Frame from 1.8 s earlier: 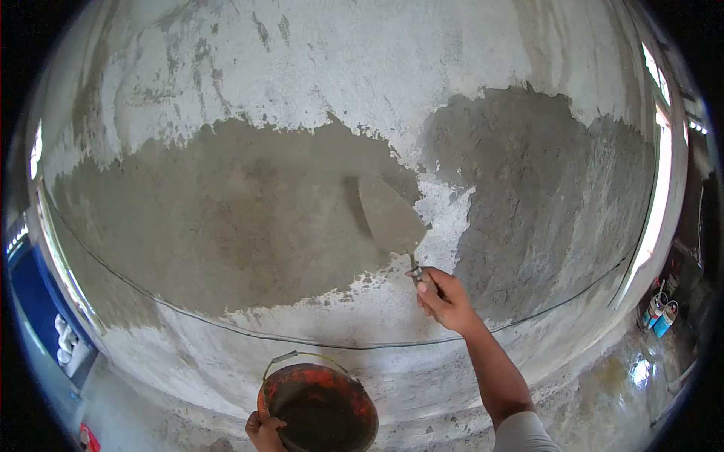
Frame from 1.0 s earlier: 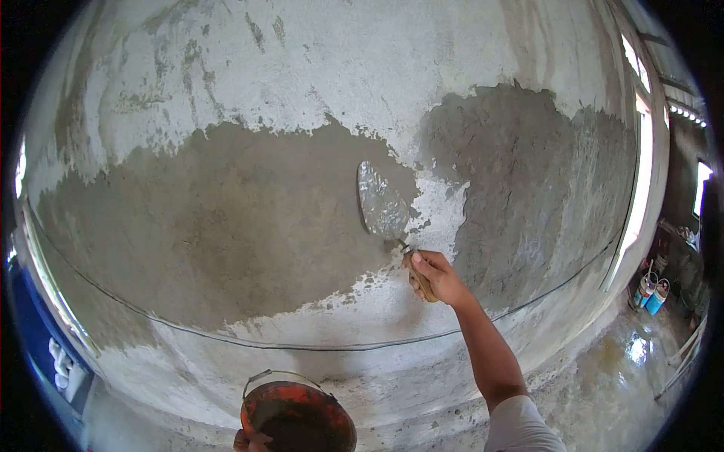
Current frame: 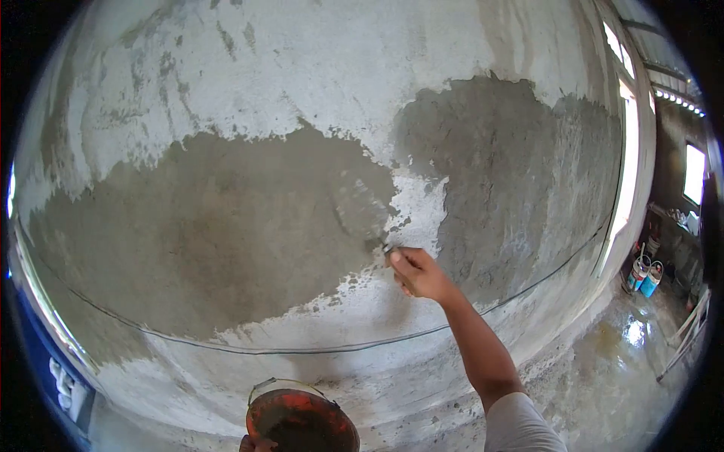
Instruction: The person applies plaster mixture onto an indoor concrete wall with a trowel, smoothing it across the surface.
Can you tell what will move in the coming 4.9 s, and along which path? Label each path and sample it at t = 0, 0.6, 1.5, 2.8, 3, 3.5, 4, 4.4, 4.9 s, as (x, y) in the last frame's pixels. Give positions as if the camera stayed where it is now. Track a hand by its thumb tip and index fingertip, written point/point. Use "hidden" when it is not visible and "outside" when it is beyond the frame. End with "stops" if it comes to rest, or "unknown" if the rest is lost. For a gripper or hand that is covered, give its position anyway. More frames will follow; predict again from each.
pointed metal trowel with wooden handle: (364, 215) (392, 240) (404, 396) (355, 413) (360, 399) (401, 306) (401, 263) (397, 240) (381, 253)
orange plaster bucket with wire handle: (302, 429) (323, 425) (372, 413) (326, 418) (323, 414) (342, 400) (365, 398) (354, 408) (342, 416)
left hand: (264, 438)/(265, 439) (287, 436)/(286, 436) (347, 429)/(340, 435) (298, 430)/(285, 433) (294, 423)/(280, 426) (306, 413)/(297, 412) (331, 410)/(321, 413) (322, 418)/(310, 426) (312, 427)/(299, 432)
right hand: (392, 259)/(396, 279) (422, 278)/(424, 293) (445, 401)/(442, 389) (396, 420)/(395, 409) (402, 417)/(401, 400) (430, 350)/(427, 339) (421, 308)/(419, 314) (422, 286)/(417, 297) (407, 297)/(411, 307)

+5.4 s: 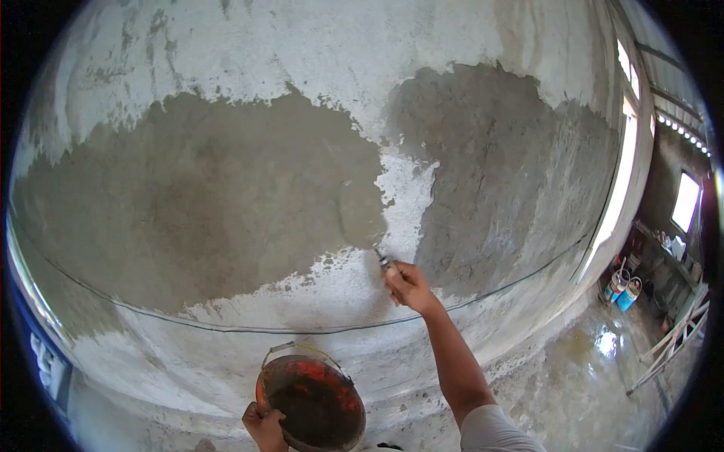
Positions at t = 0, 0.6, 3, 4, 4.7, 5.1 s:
pointed metal trowel with wooden handle: (363, 220) (385, 253) hidden (328, 450) (348, 427) (343, 410)
orange plaster bucket with wire handle: (311, 405) (320, 407) hidden outside (350, 425) (347, 426)
right hand: (387, 275)/(386, 285) (406, 296)/(409, 307) unknown

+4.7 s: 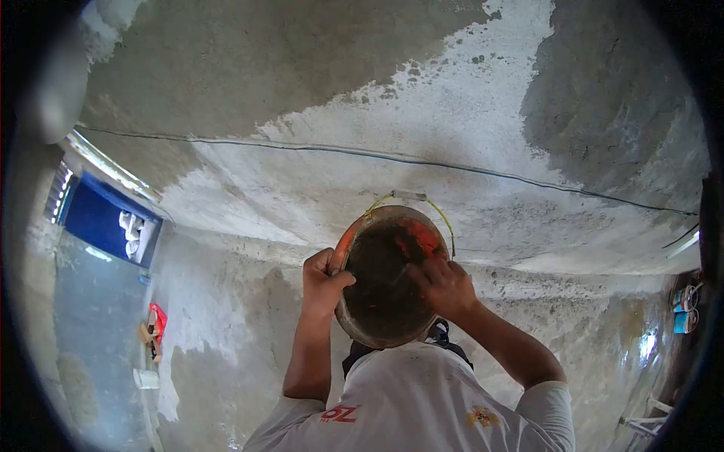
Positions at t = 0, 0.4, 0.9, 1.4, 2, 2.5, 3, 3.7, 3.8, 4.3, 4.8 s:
pointed metal trowel with wooden handle: (390, 277) (393, 255) (379, 276) (359, 287) (423, 217) (476, 167) (533, 51) outside outside outside (507, 46)
orange plaster bucket with wire handle: (389, 276) (388, 275) (368, 270) (367, 263) (365, 224) (382, 196) (418, 211) (386, 233) (377, 234) (350, 251) (351, 257)
left hand: (351, 277)/(330, 275) (349, 271)/(330, 270) (332, 261)/(313, 259) (337, 247)/(319, 243) (318, 218)/(308, 210) (319, 197)/(304, 188) (360, 209)/(343, 200) (332, 229)/(317, 228) (325, 232)/(310, 231) (303, 249)/(288, 242) (301, 255)/(291, 247)
right hand: (423, 287)/(413, 269) (430, 278)/(422, 260) (414, 281)/(411, 273) (399, 294)/(395, 279) (469, 269)/(474, 245) (535, 219)/(544, 185) (567, 132)/(569, 104) (544, 68)/(524, 65) (535, 58)/(516, 56) (523, 23)/(504, 31) (528, 106)/(507, 111)

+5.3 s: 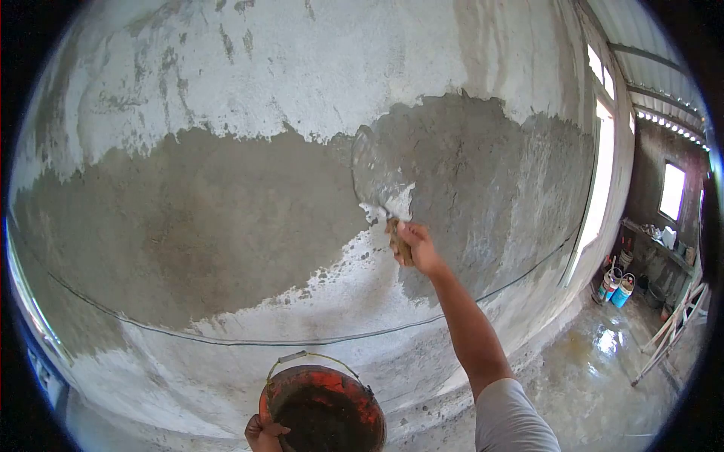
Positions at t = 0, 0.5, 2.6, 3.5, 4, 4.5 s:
pointed metal trowel with wooden handle: (374, 181) (374, 184) (399, 350) hidden hidden hidden
orange plaster bucket with wire handle: (321, 417) (325, 418) (354, 412) hidden hidden hidden
left hand: (279, 429)/(268, 424) (278, 419)/(280, 429) (322, 428)/(320, 430) unknown
right hand: (400, 225)/(388, 239) (405, 228)/(395, 241) (424, 393)/(420, 389) unknown

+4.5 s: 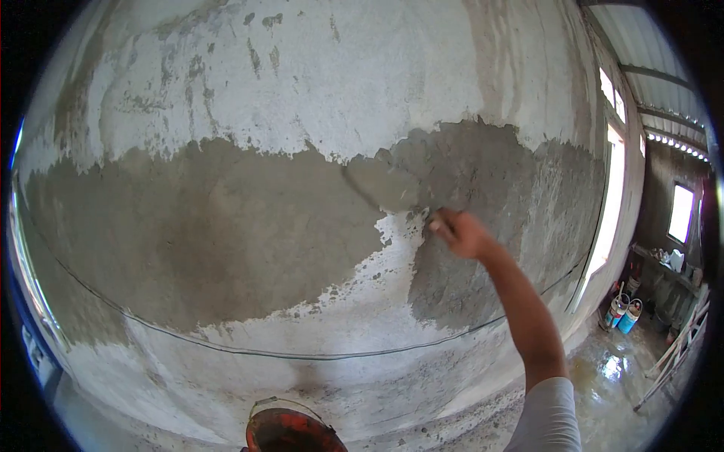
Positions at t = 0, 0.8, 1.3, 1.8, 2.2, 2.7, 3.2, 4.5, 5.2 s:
pointed metal trowel with wooden handle: hidden (425, 152) (430, 159) (434, 167) (386, 345) (393, 416) hidden outside (341, 427)
orange plaster bucket with wire handle: hidden (288, 430) (294, 429) (301, 427) (333, 423) (367, 424) (348, 424) (257, 444) (299, 414)

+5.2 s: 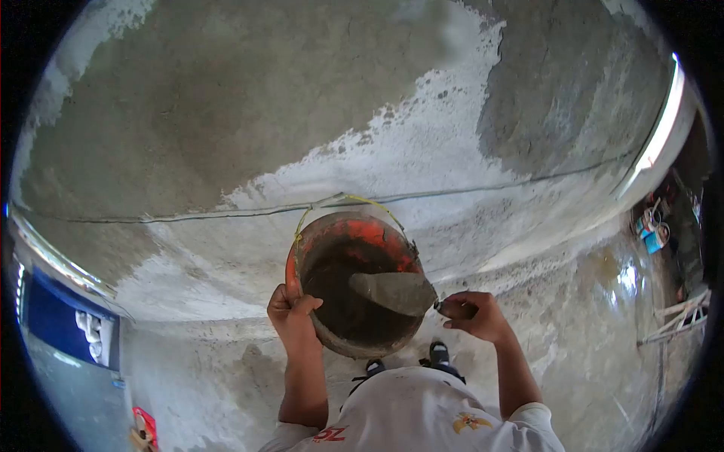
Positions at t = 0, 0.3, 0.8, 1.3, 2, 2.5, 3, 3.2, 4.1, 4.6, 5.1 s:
pointed metal trowel with wooden handle: (402, 293) (445, 244) (481, 52) (480, 57) (458, 32) (507, 72) (488, 78) (486, 65) (457, 92) (452, 99) (440, 133)
orange plaster bucket with wire handle: (356, 285) (411, 263) (467, 233) (434, 268) (360, 302) (372, 310) (375, 312) (392, 311) (399, 309) stops
left hand: (314, 298)/(296, 309) (365, 289)/(347, 298) (418, 273)/(396, 261) (391, 303)/(375, 307) (312, 332)/(297, 339) (322, 340)/(307, 342) (329, 342)/(315, 341) (350, 343)/(331, 340) (350, 336)/(354, 345) (360, 339)/(346, 346) (360, 337)/(346, 350)
right hand: (449, 326)/(451, 302) (495, 270)/(493, 252) (519, 112)/(502, 116) (502, 127)/(487, 126) (474, 91)/(456, 100) (502, 117)/(482, 126) (496, 131)/(483, 144) (490, 121)/(479, 134) (494, 136)/(497, 140) (491, 137)/(492, 141) (481, 164)/(485, 163)

